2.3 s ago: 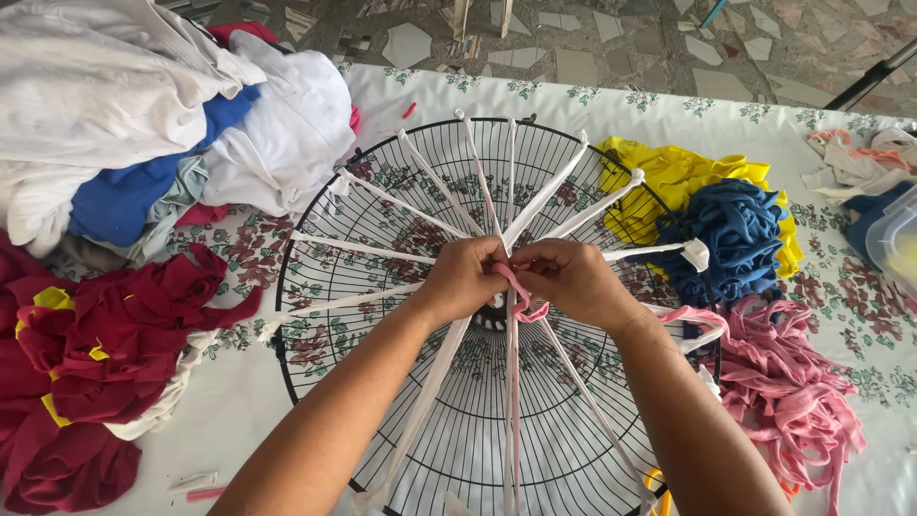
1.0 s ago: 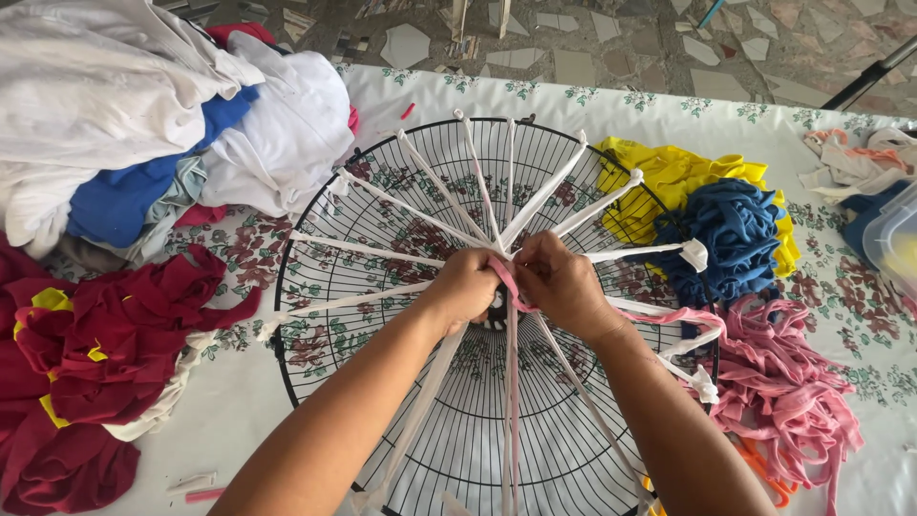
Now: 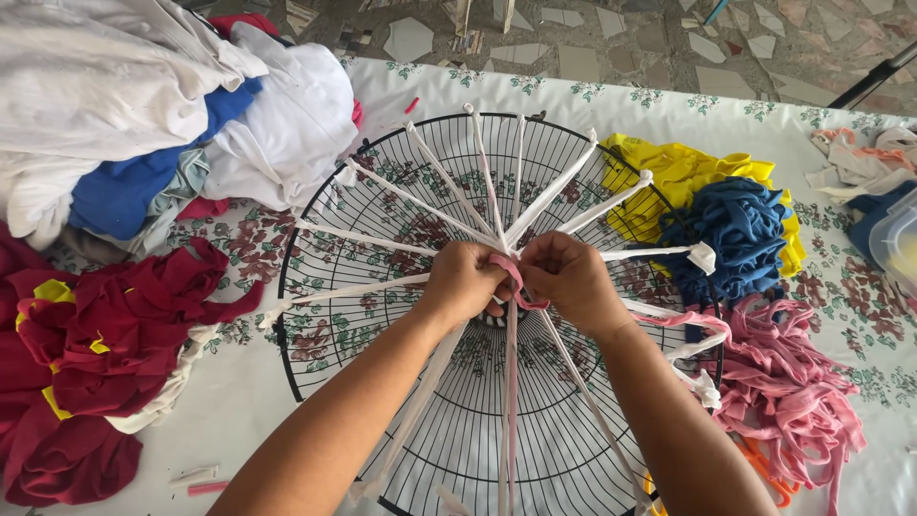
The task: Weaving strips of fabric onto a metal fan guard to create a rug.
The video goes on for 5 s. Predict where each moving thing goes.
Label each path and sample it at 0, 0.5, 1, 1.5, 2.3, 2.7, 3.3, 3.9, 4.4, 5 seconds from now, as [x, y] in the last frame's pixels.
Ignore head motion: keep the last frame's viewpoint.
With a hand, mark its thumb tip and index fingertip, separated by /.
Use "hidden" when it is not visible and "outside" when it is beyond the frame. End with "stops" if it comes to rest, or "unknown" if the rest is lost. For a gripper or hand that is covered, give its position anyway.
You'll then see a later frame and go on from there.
pink fabric strip: [513, 278] [510, 275] [511, 278] [514, 278] [497, 281] [511, 284] [531, 281] [521, 307] [521, 312] [522, 323]
left hand: [509, 260]/[515, 270] [503, 261]/[512, 269] [502, 268]/[515, 260] [509, 272]/[513, 268] [467, 268]/[471, 259] [500, 264]/[490, 249] [504, 290]/[518, 293] [509, 285]/[510, 281] [508, 291]/[505, 278] [503, 292]/[509, 301]
right hand: [522, 275]/[522, 258] [530, 270]/[527, 250] [526, 274]/[518, 272] [525, 267]/[516, 262] [524, 283]/[522, 271] [523, 288]/[509, 264] [554, 275]/[534, 252] [528, 281]/[519, 280] [515, 283]/[522, 282] [514, 294]/[503, 290]

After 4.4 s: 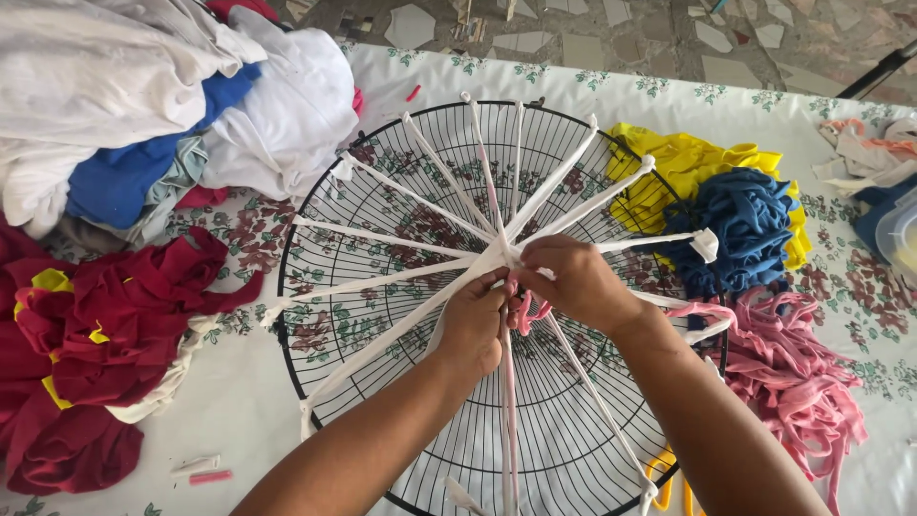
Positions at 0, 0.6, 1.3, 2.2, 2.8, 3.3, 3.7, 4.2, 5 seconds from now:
pink fabric strip: [523, 305] [524, 316] [527, 310] [531, 291] [535, 286] [537, 289] [534, 295] [533, 299] [525, 310]
left hand: [510, 284]/[507, 271] [504, 285]/[511, 293] [504, 285]/[507, 286] [512, 269]/[509, 283] [509, 268]/[508, 282] [501, 274]/[520, 281] [504, 276]/[504, 282] [503, 279]/[511, 287] [502, 282]/[513, 286]
right hand: [517, 275]/[524, 275] [516, 286]/[505, 283] [520, 278]/[524, 264] [538, 261]/[542, 259] [547, 262]/[554, 258] [548, 255]/[537, 260] [529, 271]/[519, 262] [518, 274]/[519, 270] [523, 286]/[512, 277]

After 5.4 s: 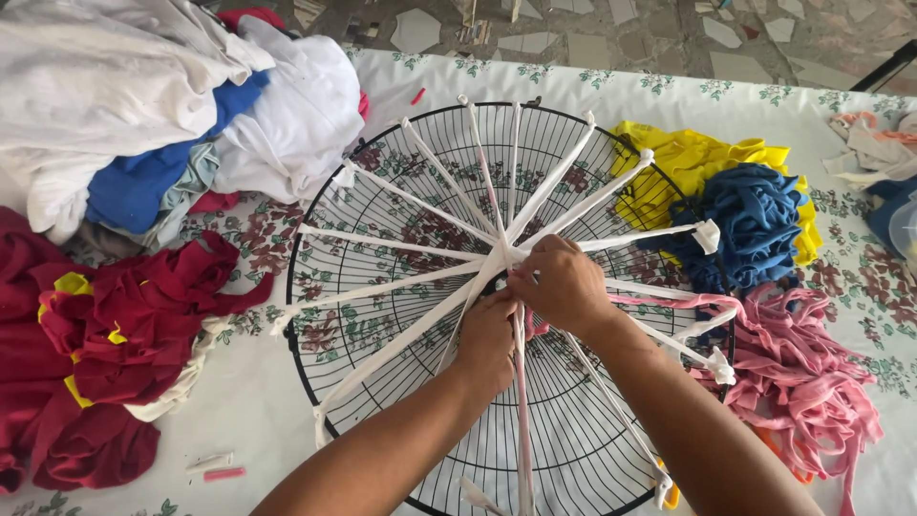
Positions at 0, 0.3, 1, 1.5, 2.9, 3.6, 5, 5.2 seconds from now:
pink fabric strip: [534, 324] [536, 313] [542, 307] [539, 321] [530, 265] [533, 323] [489, 224] [452, 211]
left hand: [512, 294]/[522, 291] [498, 276]/[514, 277] [510, 269]/[507, 270] [507, 273]/[505, 280] [514, 272]/[516, 251] [517, 284]/[523, 291] [444, 171]/[453, 179] [388, 161]/[413, 150]
right hand: [511, 285]/[527, 279] [512, 289]/[518, 292] [504, 267]/[517, 266] [512, 264]/[521, 264] [554, 267]/[547, 253] [554, 373]/[533, 360] [689, 223]/[695, 244] [704, 226]/[705, 244]

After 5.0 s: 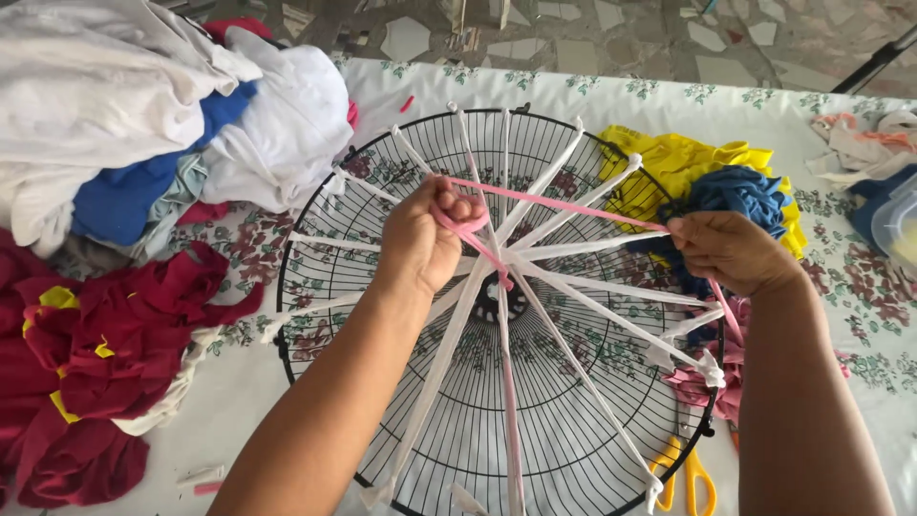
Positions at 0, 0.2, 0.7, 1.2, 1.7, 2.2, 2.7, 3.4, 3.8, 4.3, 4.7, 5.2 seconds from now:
pink fabric strip: [480, 229] [443, 217] [561, 275] [541, 267] [484, 243] [500, 256] [519, 256] [516, 264] [486, 239] [529, 289] [530, 280] [511, 270]
left hand: [434, 177]/[443, 185] [378, 168]/[403, 157] [572, 246]/[580, 265] [537, 228]/[534, 249] [460, 205]/[480, 208] [504, 231]/[519, 243] [533, 263]/[526, 279] [520, 246]/[517, 271] [485, 218]/[484, 226] [523, 319]/[512, 323] [525, 300]/[515, 308] [521, 297]/[498, 300]
right hand: [678, 225]/[684, 245] [693, 228]/[695, 245] [592, 211]/[592, 233] [581, 253]/[581, 268] [622, 259]/[600, 225] [513, 327]/[513, 320] [545, 301]/[530, 281] [535, 279]/[522, 272] [551, 269]/[551, 277] [535, 320]/[520, 288] [557, 284]/[554, 281] [565, 305]/[539, 278]

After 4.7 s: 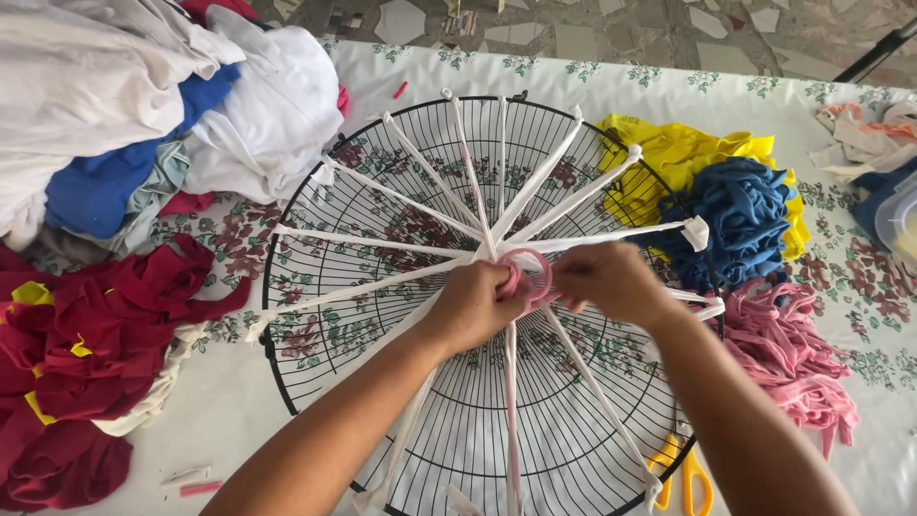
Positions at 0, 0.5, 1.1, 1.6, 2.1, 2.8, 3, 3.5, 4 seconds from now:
pink fabric strip: [526, 278] [507, 269] [521, 297] [561, 260] [578, 257] [594, 228] [592, 233] [592, 232] [604, 252]
left hand: [521, 300]/[510, 307] [516, 298]/[493, 300] [480, 295]/[500, 278] [477, 295]/[496, 283] [487, 297]/[497, 284] [497, 281]/[511, 275] [517, 273]/[518, 276] [524, 271]/[528, 268] [518, 254]/[531, 256]
right hand: [554, 283]/[551, 279] [562, 304]/[535, 276] [615, 239]/[605, 220] [633, 208]/[623, 212] [543, 299]/[532, 283] [641, 193]/[631, 205] [644, 202]/[628, 201] [639, 223]/[627, 211] [650, 246]/[653, 241]

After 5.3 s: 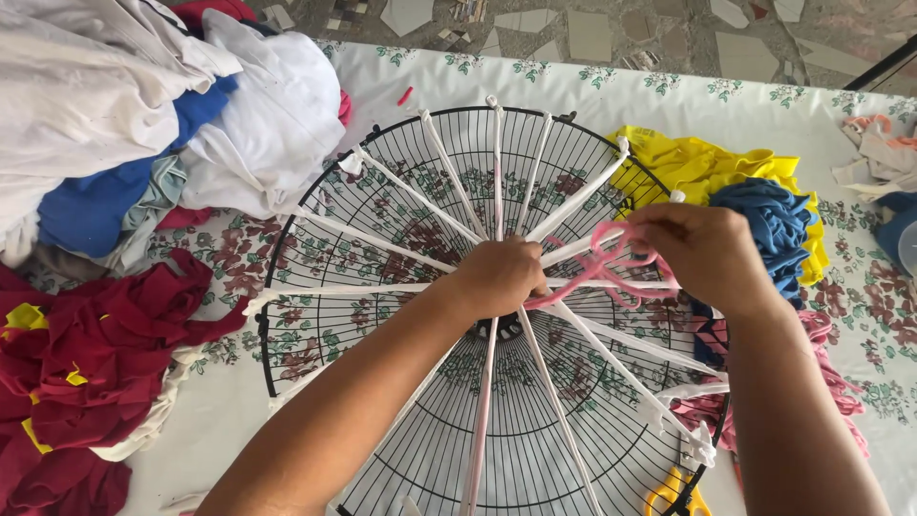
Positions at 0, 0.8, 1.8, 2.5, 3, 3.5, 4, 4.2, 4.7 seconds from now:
pink fabric strip: [605, 259] [611, 237] [564, 321] [556, 316] [558, 323] [558, 326] [560, 318] [571, 321] [550, 323]
left hand: [536, 287]/[538, 294] [530, 288]/[531, 289] [522, 305]/[510, 310] [525, 308]/[509, 314] [528, 305]/[504, 313] [525, 308]/[501, 313] [513, 307]/[499, 316] [516, 304]/[504, 316] [524, 307]/[508, 311]
right hand: [649, 235]/[639, 223] [671, 210]/[672, 199] [567, 331]/[558, 318] [558, 300]/[551, 272] [590, 300]/[565, 285] [613, 282]/[601, 275] [625, 287]/[622, 279] [607, 319]/[594, 321] [580, 311]/[582, 283]

